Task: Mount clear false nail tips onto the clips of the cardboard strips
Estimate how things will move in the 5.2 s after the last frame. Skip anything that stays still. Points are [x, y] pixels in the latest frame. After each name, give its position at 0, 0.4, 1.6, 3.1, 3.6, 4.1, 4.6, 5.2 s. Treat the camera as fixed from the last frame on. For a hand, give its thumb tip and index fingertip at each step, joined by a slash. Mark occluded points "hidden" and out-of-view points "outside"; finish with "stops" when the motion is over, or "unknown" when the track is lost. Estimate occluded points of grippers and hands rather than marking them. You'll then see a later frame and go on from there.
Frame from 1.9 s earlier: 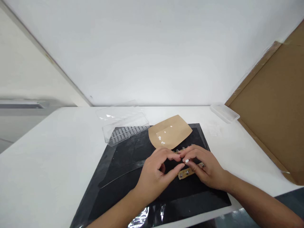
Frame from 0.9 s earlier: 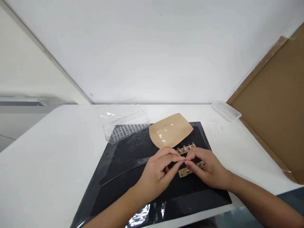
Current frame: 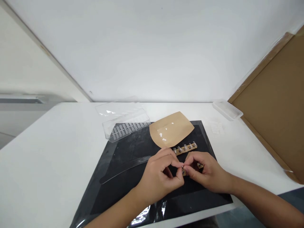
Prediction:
left hand: [179, 167]/[182, 169] [179, 171]/[184, 170] [181, 170]/[185, 170] [180, 175]/[178, 179] [182, 174]/[183, 171] [181, 174]/[184, 172] [182, 170]/[187, 171] [183, 166]/[186, 165]
right hand: [183, 170]/[186, 172] [184, 171]/[186, 173] [184, 171]/[186, 173] [183, 176]/[186, 178] [185, 171]/[185, 174] [186, 170]/[185, 171] [188, 168]/[186, 168] [189, 165]/[188, 165]

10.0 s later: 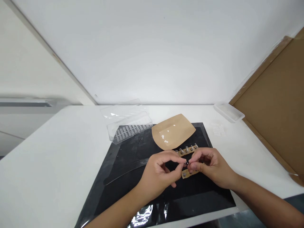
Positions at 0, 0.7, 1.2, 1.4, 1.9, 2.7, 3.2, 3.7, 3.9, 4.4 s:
small clear false nail tip: [187, 163] [187, 165] [187, 166] [186, 167] [187, 162] [192, 160] [196, 169] stops
left hand: [184, 166]/[187, 164] [186, 169]/[189, 168] [186, 164]/[185, 168] [179, 157]/[179, 158] [162, 136]/[163, 138] [184, 172]/[187, 165] [188, 185]/[186, 170] [188, 183]/[185, 172] [187, 180]/[185, 171] [187, 179]/[184, 173]
right hand: [189, 168]/[190, 166] [189, 165]/[186, 165] [191, 164]/[187, 167] [191, 166]/[186, 167] [190, 165]/[189, 165] [196, 162]/[194, 163] [200, 169]/[197, 169] stops

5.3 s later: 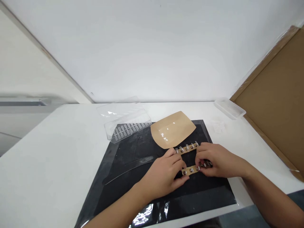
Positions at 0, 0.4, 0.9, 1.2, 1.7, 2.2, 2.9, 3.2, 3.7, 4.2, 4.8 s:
small clear false nail tip: [199, 168] [200, 168] [199, 167] [200, 167] [203, 162] [200, 158] [195, 173] [194, 171] [195, 169] [192, 173] [189, 170]
cardboard strip with metal clips: [197, 168] [197, 168] [197, 168] [197, 168] [195, 167] [196, 167] [188, 172] stops
left hand: [187, 177]/[185, 172] [187, 177]/[184, 172] [187, 177]/[183, 172] [187, 177]/[184, 172] [187, 177]/[183, 173] [187, 178]/[184, 173] [191, 174]/[192, 172] [191, 175]/[191, 176] [190, 180]/[193, 174] [189, 175]/[193, 173] [186, 172]/[190, 171]
right hand: [204, 167]/[200, 169] [206, 167]/[202, 169] [205, 167]/[201, 169] [205, 167]/[201, 169] [206, 163]/[203, 164] [200, 159]/[200, 161] [191, 182]/[195, 174] [190, 181]/[194, 171] [191, 173]/[193, 171] [190, 181]/[193, 174] [190, 176]/[190, 174]

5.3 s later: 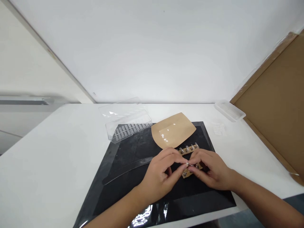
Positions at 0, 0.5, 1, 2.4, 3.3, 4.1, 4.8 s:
left hand: [185, 166]/[188, 164] [186, 166]/[191, 165] [185, 165]/[188, 164] [185, 171]/[180, 163] [187, 169]/[182, 166] [187, 172]/[181, 168] [188, 170]/[179, 168]
right hand: [190, 170]/[190, 168] [192, 164]/[192, 168] stops

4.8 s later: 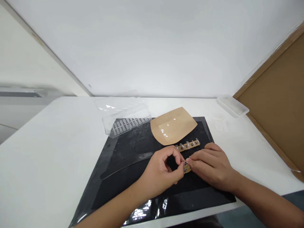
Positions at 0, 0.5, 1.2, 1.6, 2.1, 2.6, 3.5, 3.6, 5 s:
left hand: [188, 167]/[179, 165] [188, 170]/[179, 167] [186, 173]/[178, 166] [188, 171]/[178, 165] [188, 167]/[180, 163] [186, 169]/[190, 164] [188, 165]/[190, 164] [188, 166]/[189, 164] [186, 168]/[188, 169]

